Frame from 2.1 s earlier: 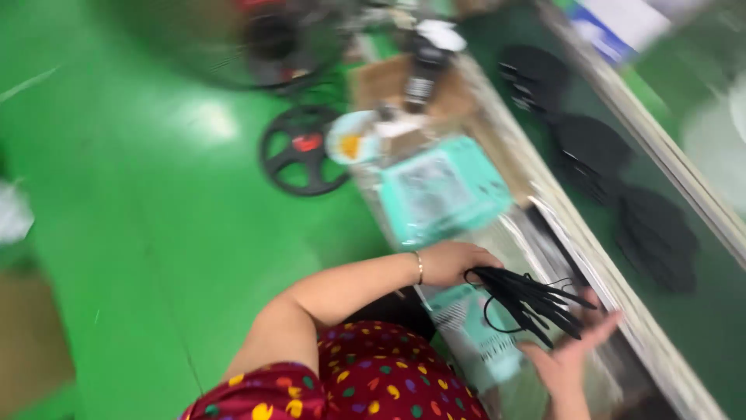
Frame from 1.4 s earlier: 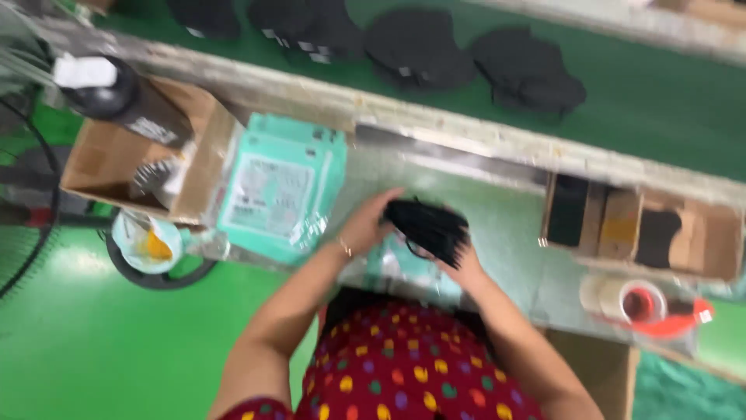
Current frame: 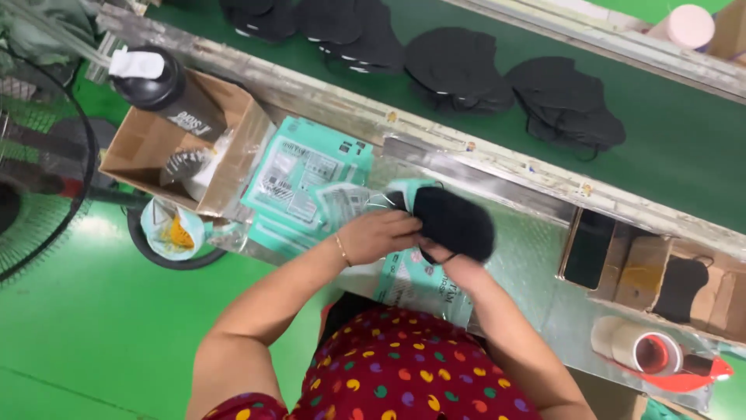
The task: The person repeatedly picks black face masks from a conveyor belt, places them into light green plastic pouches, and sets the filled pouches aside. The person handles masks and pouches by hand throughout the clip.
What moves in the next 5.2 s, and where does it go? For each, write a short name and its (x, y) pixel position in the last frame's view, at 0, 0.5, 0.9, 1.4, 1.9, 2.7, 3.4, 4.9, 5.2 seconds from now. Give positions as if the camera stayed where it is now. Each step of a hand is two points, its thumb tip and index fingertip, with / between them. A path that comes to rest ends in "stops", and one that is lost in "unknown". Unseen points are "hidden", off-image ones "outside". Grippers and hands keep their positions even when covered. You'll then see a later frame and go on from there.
stack of black face masks: (452, 224) (414, 257) (403, 241) (447, 265) (452, 267) outside hidden hidden hidden
light green plastic pouch: (371, 208) (395, 257) (411, 235) (452, 262) (461, 266) outside hidden hidden hidden
stack of black face masks: (565, 105) (565, 105) (565, 105) (565, 105) (565, 105) (573, 104) (499, 239) (492, 267) (496, 269)
left hand: (402, 246)/(417, 238) (421, 231)/(423, 231) (420, 225)/(415, 213) (448, 251)/(448, 244) (470, 255)/(462, 249) (554, 160)/(570, 104) (465, 256)/(475, 207) (257, 176)/(256, 180) (269, 170)/(251, 157)
right hand: (427, 241)/(428, 225) (424, 266)/(419, 253) (440, 249)/(444, 233) (449, 256)/(453, 240) (472, 269)/(478, 265) outside (496, 265)/(519, 233) (477, 268)/(479, 251) (480, 268)/(482, 251)

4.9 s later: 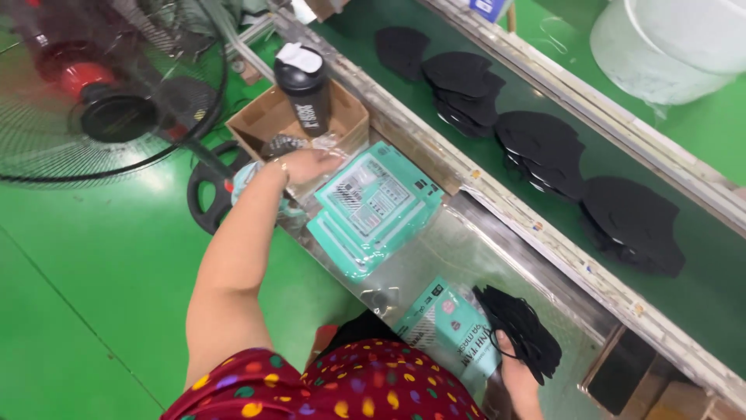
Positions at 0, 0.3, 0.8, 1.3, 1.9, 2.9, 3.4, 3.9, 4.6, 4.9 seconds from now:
stack of black face masks: (520, 331) (526, 333) (506, 326) (390, 151) (318, 142) (338, 118) (314, 120) (332, 116) stops
stack of black face masks: (632, 224) (632, 224) (632, 224) (632, 224) (632, 224) (686, 272) (554, 296) (506, 282) (485, 287) (471, 296)
left hand: (341, 158)/(333, 162) (359, 157)/(347, 140) (467, 328)/(502, 296) (350, 185)/(363, 154) (313, 159)/(301, 141) (320, 151)/(333, 136) (299, 106)/(310, 98) (407, 217)/(417, 183) (453, 291)/(476, 249) (434, 264)/(458, 253)
right hand: (500, 328)/(508, 313) (505, 329)/(513, 313) (472, 332)/(506, 311) (483, 332)/(505, 311) (647, 260)/(678, 251) (689, 288)/(690, 269) (574, 313)/(576, 285) (523, 298)/(531, 279) (456, 303)/(476, 278) (462, 309)/(489, 281)

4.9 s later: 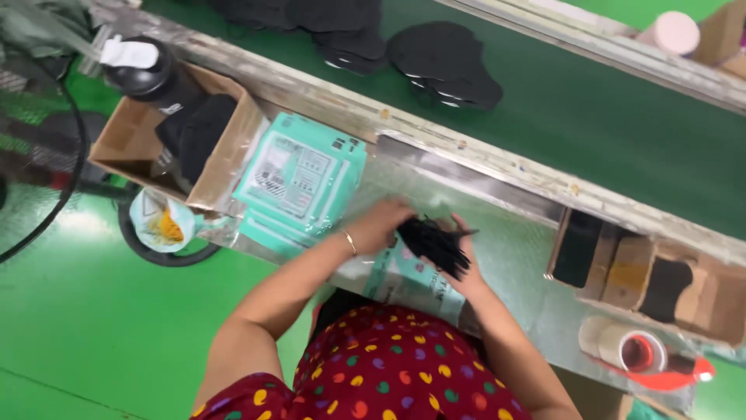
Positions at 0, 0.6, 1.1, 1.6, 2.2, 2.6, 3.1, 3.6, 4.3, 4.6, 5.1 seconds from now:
stack of black face masks: (435, 245) (454, 239) (446, 253) (449, 253) (478, 209) (457, 217) (449, 243) (439, 273) outside hidden hidden
light green plastic pouch: (300, 173) (300, 173) (300, 173) (312, 181) (400, 197) (427, 222) (453, 275) (463, 290) outside hidden hidden
stack of black face masks: (443, 65) (443, 65) (443, 65) (443, 65) (443, 65) (443, 65) (443, 65) (443, 65) (443, 65) (524, 104) (557, 288)
left hand: (391, 229)/(409, 209) (322, 155)/(318, 142) (323, 154)/(323, 138) (323, 154)/(320, 140) (403, 230)/(414, 225) (426, 205)/(423, 185) (475, 261)/(479, 254) (478, 262)/(484, 257) (534, 140)/(541, 98) (544, 138)/(551, 107) (500, 274)/(543, 248)
right hand: (432, 260)/(448, 223) (453, 258)/(453, 243) (451, 255)/(455, 240) (452, 256)/(457, 241) (455, 219)/(460, 206) (453, 240)/(456, 221) (434, 280)/(436, 273) (465, 268)/(474, 259) outside (587, 294)/(591, 280) (524, 279)/(536, 264)

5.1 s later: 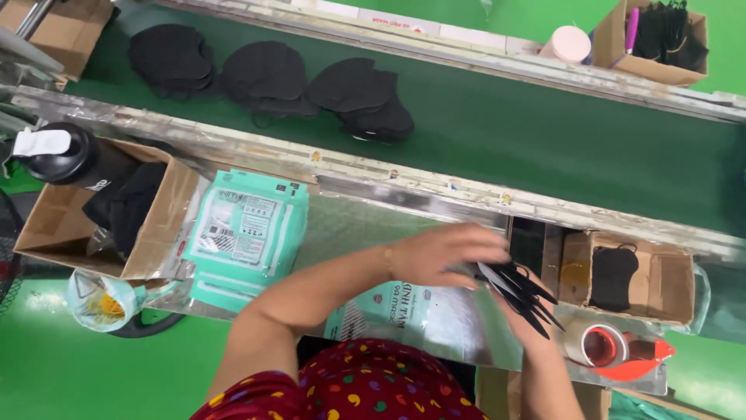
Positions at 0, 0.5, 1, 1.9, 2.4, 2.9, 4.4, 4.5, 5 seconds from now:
stack of black face masks: (519, 292) (448, 281) (455, 281) (460, 299) (449, 291) (453, 295) (411, 294) (416, 278) (424, 256)
single black face mask: hidden hidden (380, 129) (460, 190) stops
left hand: (464, 289)/(495, 258) (427, 285)/(440, 248) (389, 160)/(393, 155) (424, 296)/(441, 269) (419, 290)/(438, 252) (414, 278)/(434, 264) (359, 292)/(365, 270) (297, 286)/(297, 266) (105, 312)/(107, 309)
right hand: (490, 287)/(499, 271) (441, 290)/(455, 263) (447, 288)/(443, 275) (451, 307)/(467, 287) (432, 311)/(462, 265) (443, 302)/(463, 271) (411, 290)/(409, 272) (419, 289)/(410, 272) (444, 294)/(434, 290)

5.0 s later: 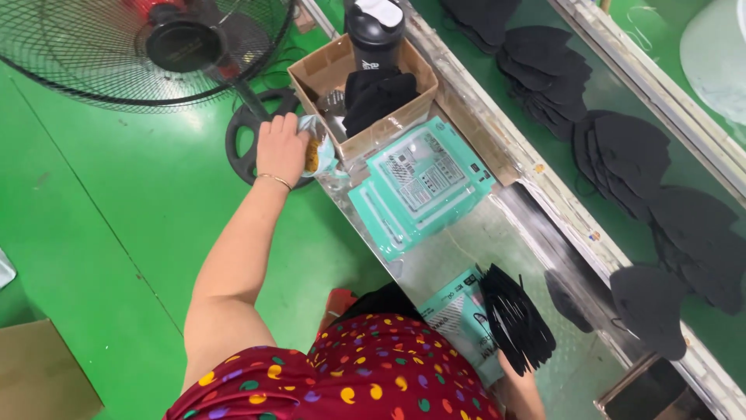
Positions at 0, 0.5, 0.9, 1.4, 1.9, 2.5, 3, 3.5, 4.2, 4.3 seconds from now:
stack of black face masks: (516, 317) (514, 317) (514, 315) (513, 314) (516, 316) (513, 315) (498, 314) (545, 347) (558, 345) (547, 340)
yellow rubber band: hidden hidden hidden hidden (286, 126) (291, 115) hidden hidden (593, 352) (650, 366)
left hand: (303, 143)/(304, 142) (265, 121)/(263, 114) (287, 171)/(298, 164) (295, 168)/(298, 167) (285, 129)/(287, 127) (294, 116)/(291, 102) (428, 214)/(444, 209) (490, 336)/(514, 321) (500, 319)/(528, 289) (502, 319)/(524, 282)
right hand: (504, 361)/(501, 350) (501, 353)/(502, 341) (501, 364)/(496, 350) (497, 336)/(500, 318) (481, 295)/(484, 277) (474, 295)/(477, 279) (476, 324)/(491, 301) (496, 350)/(509, 329) outside/(631, 338) (507, 400)/(548, 326)

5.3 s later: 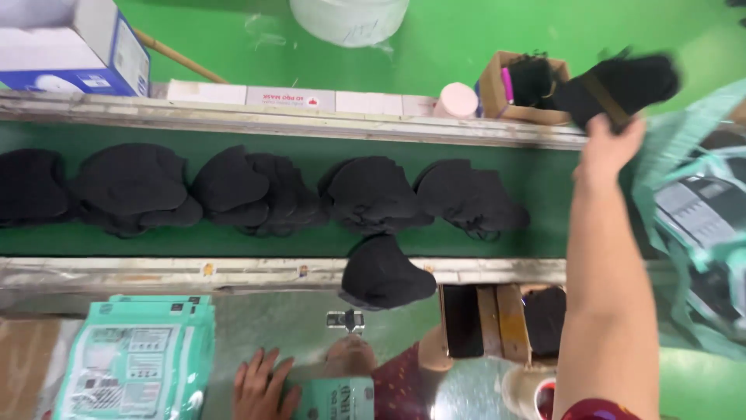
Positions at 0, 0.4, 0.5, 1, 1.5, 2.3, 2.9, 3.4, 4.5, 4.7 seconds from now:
stack of black face masks: (615, 90) (543, 79) (547, 77) (537, 95) (537, 95) (537, 95) hidden hidden hidden hidden
stack of black face masks: (472, 198) (472, 198) (472, 198) (457, 209) (426, 398) (334, 379) (338, 385) (356, 371) (342, 385) (333, 409)
yellow rubber band: (606, 98) (560, 80) (558, 81) (549, 90) (549, 90) (549, 90) hidden hidden hidden hidden
left hand: (296, 386)/(286, 359) (290, 397)/(281, 372) (290, 401)/(281, 375) (287, 388)/(280, 360) (350, 317)/(372, 295) (311, 398)/(299, 340) (257, 376)/(263, 354) outside (154, 330)/(148, 322) (158, 325)/(151, 320)
right hand: (598, 117)/(626, 100) (549, 109)/(558, 90) (544, 111)/(560, 92) (463, 207)/(491, 174) (455, 403)/(487, 347) (341, 387)/(347, 350) (347, 380)/(337, 354) (366, 374)/(355, 361) (337, 399)/(337, 367) (337, 408)/(330, 373)

